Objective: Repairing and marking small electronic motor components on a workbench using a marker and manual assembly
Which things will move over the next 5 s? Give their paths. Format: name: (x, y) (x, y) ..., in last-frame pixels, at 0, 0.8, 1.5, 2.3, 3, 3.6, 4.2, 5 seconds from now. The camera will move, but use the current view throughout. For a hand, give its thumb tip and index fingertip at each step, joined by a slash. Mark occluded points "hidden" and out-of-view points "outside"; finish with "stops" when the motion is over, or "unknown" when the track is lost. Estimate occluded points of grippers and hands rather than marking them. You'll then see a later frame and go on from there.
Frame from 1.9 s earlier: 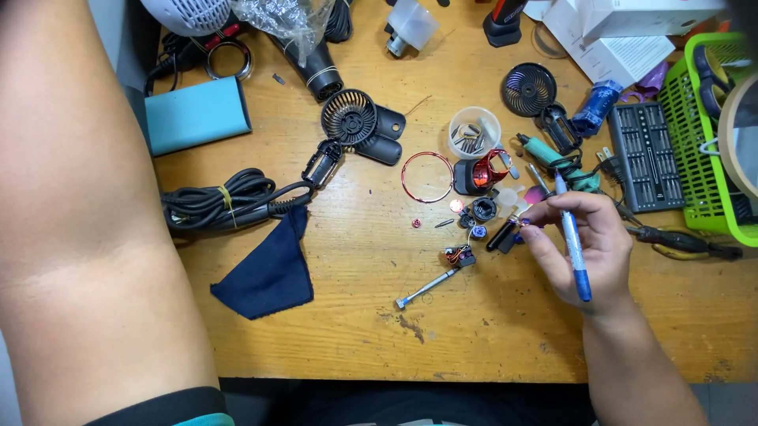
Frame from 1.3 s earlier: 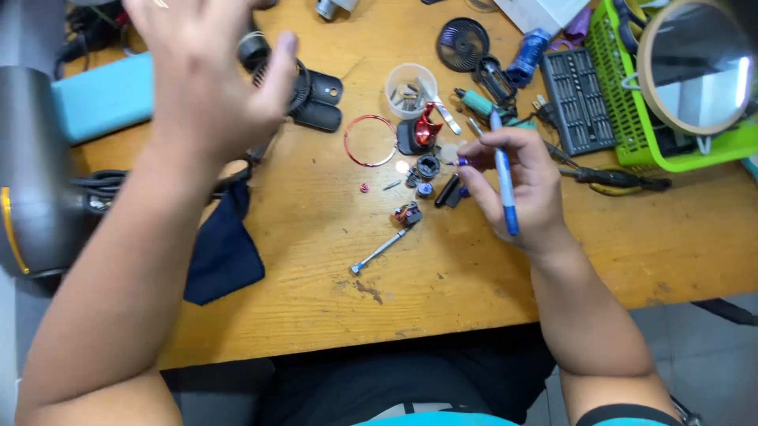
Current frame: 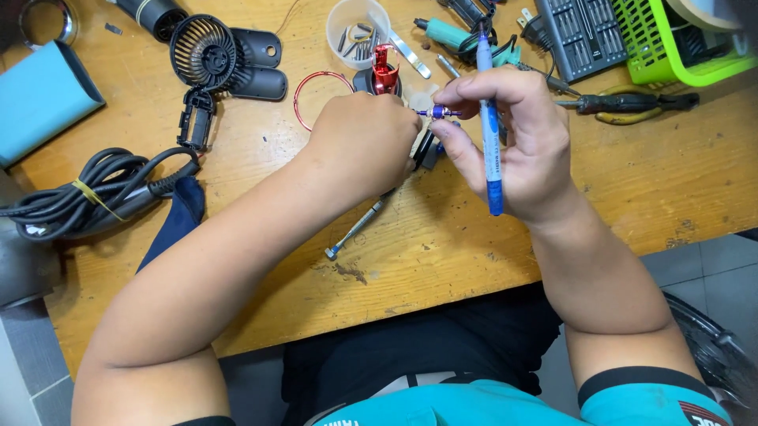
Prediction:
blue marker pen: (490, 128) (519, 111) (447, 149) (481, 145) (454, 194) (441, 193) stops
small purple motor rotor with copper windings: (438, 112) (466, 102) (416, 143) (429, 147) (408, 178) (401, 174) stops
grey motor housing with blue end: hidden (415, 149) (397, 195) (378, 161) (384, 172) stops
left hand: (400, 152)/(396, 143) (415, 165)/(420, 140) (404, 211)/(395, 175) (375, 176)/(382, 148) (370, 184)/(393, 156) (375, 186)/(397, 158) stops
right hand: (433, 127)/(464, 87) (456, 114)/(504, 74) (412, 156)/(429, 121) (427, 178)/(472, 124) (406, 199)/(435, 190) (393, 199)/(416, 187) (391, 199)/(412, 186) (399, 196)/(424, 184)

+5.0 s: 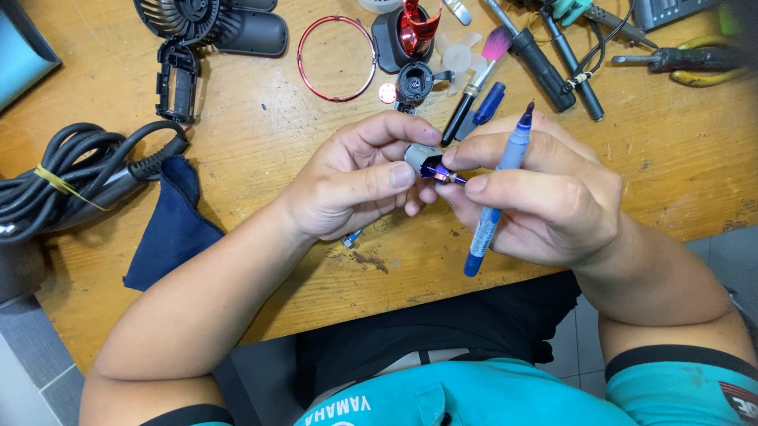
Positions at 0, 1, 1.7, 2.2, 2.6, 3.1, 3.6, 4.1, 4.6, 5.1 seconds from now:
blue marker pen: (500, 192) (488, 192) (491, 186) (502, 174) (516, 182) (518, 165) (512, 176) (516, 179) (514, 189) (506, 193)
small purple motor rotor with copper windings: (441, 173) (442, 170) (442, 158) (441, 156) (436, 147) (443, 154) (445, 156) (443, 152) (443, 155) (441, 161)
grey motor housing with blue end: (423, 160) (423, 160) (426, 154) (428, 152) (423, 144) (428, 155) (433, 154) (428, 150) (422, 152) (416, 149)
left hand: (408, 177)/(434, 143) (409, 177)/(433, 142) (413, 173)/(436, 134) (416, 173)/(435, 133) (411, 165)/(434, 130) (416, 166)/(436, 147) (422, 165)/(441, 146) (431, 176)/(439, 125) (425, 175)/(427, 128) (417, 172)/(421, 125)
right hand: (440, 193)/(480, 186) (443, 195)/(462, 187) (444, 190)/(463, 172) (436, 174)/(481, 162) (453, 173)/(496, 175) (460, 162)/(501, 150) (461, 165)/(494, 154) (464, 160)/(501, 156) (462, 169)/(491, 180) (465, 187)/(482, 189)

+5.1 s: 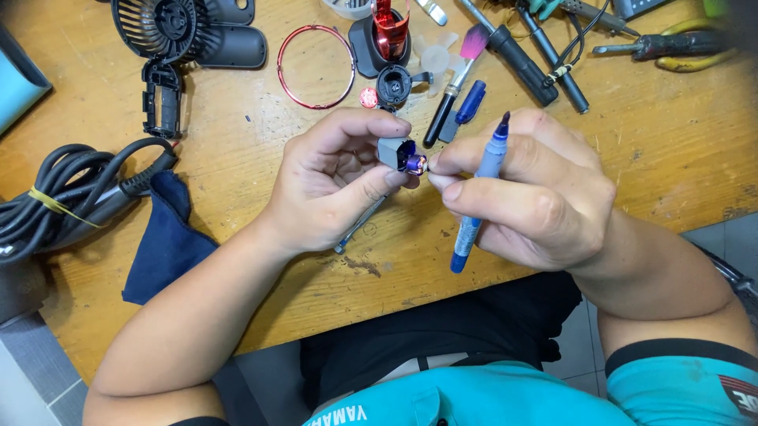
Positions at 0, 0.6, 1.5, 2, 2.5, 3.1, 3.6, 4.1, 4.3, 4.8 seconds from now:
blue marker pen: (481, 193) (481, 190) (477, 187) (483, 181) (497, 158) (492, 138) (482, 137) (482, 138) (485, 140) (553, 124)
small purple motor rotor with copper windings: (415, 163) (416, 159) (416, 160) (418, 158) (426, 152) hidden hidden hidden hidden hidden
grey motor housing with blue end: (396, 153) (396, 152) (404, 157) (406, 156) (406, 159) (399, 159) (395, 170) (396, 169) (397, 169) (374, 129)
left hand: (398, 175)/(399, 128) (400, 174)/(400, 126) (408, 182)/(409, 132) (409, 180)/(410, 130) (413, 179)/(404, 134) (416, 183)/(395, 141) (421, 192)/(389, 154) (421, 189)/(393, 153) (422, 190)/(394, 152) (392, 152)/(378, 99)
right hand: (441, 188)/(455, 190) (438, 183)/(456, 189) (435, 171)/(453, 181) (434, 168)/(462, 168) (443, 158)/(483, 130) (437, 141)/(469, 96) (427, 143)/(440, 105) (426, 145)/(436, 110) (429, 145)/(439, 112) (503, 95)/(531, 54)

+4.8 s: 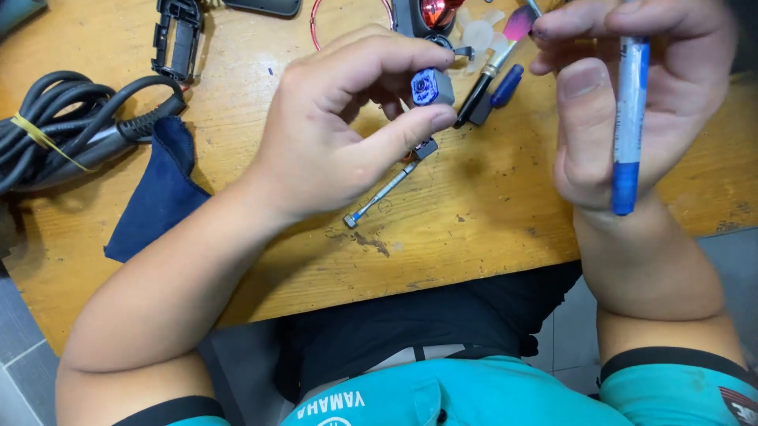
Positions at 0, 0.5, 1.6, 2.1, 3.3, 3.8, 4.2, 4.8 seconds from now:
blue marker pen: (630, 101) (626, 131) (608, 111) (598, 116) (538, 182) (529, 173) (541, 156) (546, 176)
small purple motor rotor with copper windings: hidden hidden hidden hidden (473, 150) (468, 141) (464, 132) (470, 132)
grey motor housing with blue end: (432, 88) (331, 135) (283, 109) (283, 101) (471, 145) (466, 138) (459, 127) (454, 129)
left hand: (446, 116)/(444, 54) (341, 140)/(328, 122) (306, 121)/(286, 105) (302, 116)/(283, 84) (440, 132)/(447, 138) (435, 127)/(461, 129) (430, 125)/(438, 128) (433, 130)/(454, 95)
right hand: (579, 65)/(620, 23) (576, 81)/(608, 50) (550, 81)/(592, 62) (539, 85)/(576, 71) (457, 170)/(516, 154) (456, 162)/(503, 145) (461, 160)/(522, 135) (473, 154)/(519, 164)

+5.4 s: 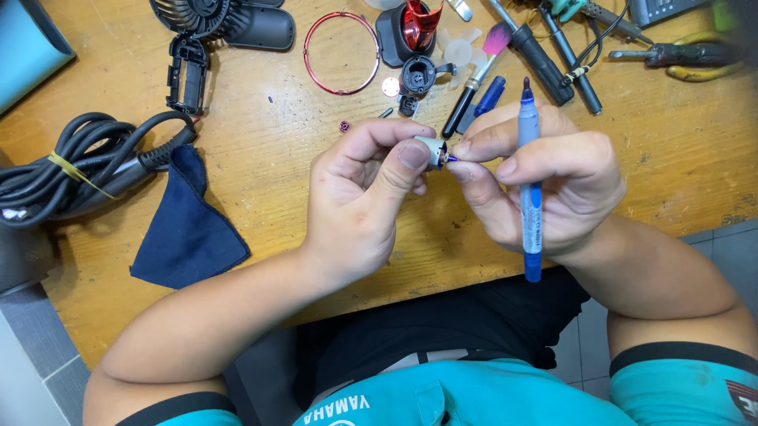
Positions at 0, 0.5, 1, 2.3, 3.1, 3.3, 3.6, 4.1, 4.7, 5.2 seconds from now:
blue marker pen: (529, 183) (574, 174) (561, 186) (530, 191) (543, 129) (540, 129) (544, 129) (552, 143) (573, 141) (518, 200)
small purple motor rotor with copper windings: (444, 156) (465, 148) (459, 153) (450, 152) hidden hidden hidden hidden (443, 121) (441, 135)
grey motor housing with blue end: (430, 153) (401, 129) (426, 142) (438, 146) (451, 166) (447, 165) (442, 154) (446, 153) (422, 118) (432, 133)
left hand: (417, 150)/(426, 137) (386, 126)/(395, 133) (400, 144)/(430, 115) (423, 155)/(437, 117) (468, 195)/(430, 152) (468, 191)/(433, 153) (459, 178)/(428, 144) (455, 181)/(428, 145) (416, 139)/(422, 98) (414, 155)/(433, 110)
right hand: (461, 170)/(509, 168) (493, 151)/(565, 144) (486, 166)/(552, 176) (463, 167)/(503, 182) (484, 145)/(511, 106) (482, 143)/(504, 105) (480, 136)/(510, 106) (478, 148)/(515, 118) (494, 151)/(550, 111) (457, 188)/(490, 188)

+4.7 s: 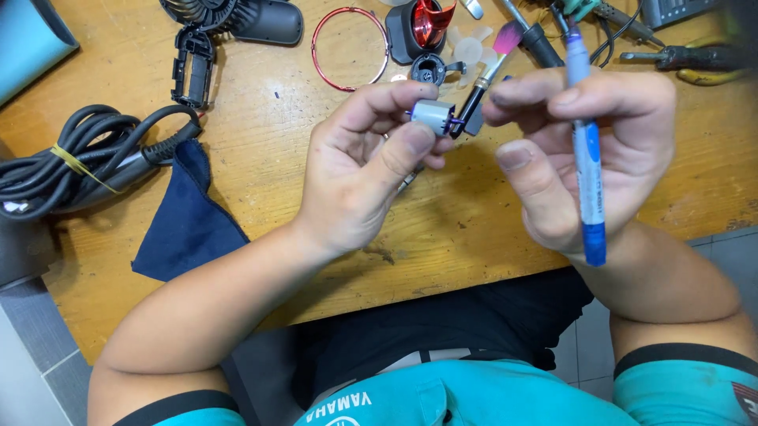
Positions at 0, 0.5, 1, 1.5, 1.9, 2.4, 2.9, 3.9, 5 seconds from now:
blue marker pen: (586, 144) (529, 203) (637, 143) (584, 152) (566, 137) (567, 138) (562, 139) (526, 150) (517, 149)
small purple motor rotor with copper windings: (454, 121) (451, 135) hidden hidden hidden hidden hidden hidden (485, 137)
grey motor housing with blue end: (432, 117) (441, 133) (407, 138) (269, 155) (287, 156) (286, 154) (337, 172) (467, 135) (463, 134)
left hand: (426, 139)/(433, 97) (423, 154)/(443, 110) (411, 160)/(398, 115) (274, 165)/(269, 148) (284, 158)/(281, 140) (288, 163)/(286, 138) (342, 178)/(342, 156) (439, 140)/(441, 131) (428, 138)/(428, 121)
right hand: (505, 152)/(564, 113) (467, 189)/(501, 190) (567, 126)/(620, 113) (529, 134)/(555, 115) (514, 117)/(536, 103) (510, 117)/(528, 106) (509, 117)/(525, 104) (473, 162)/(478, 111) (456, 158)/(473, 108)

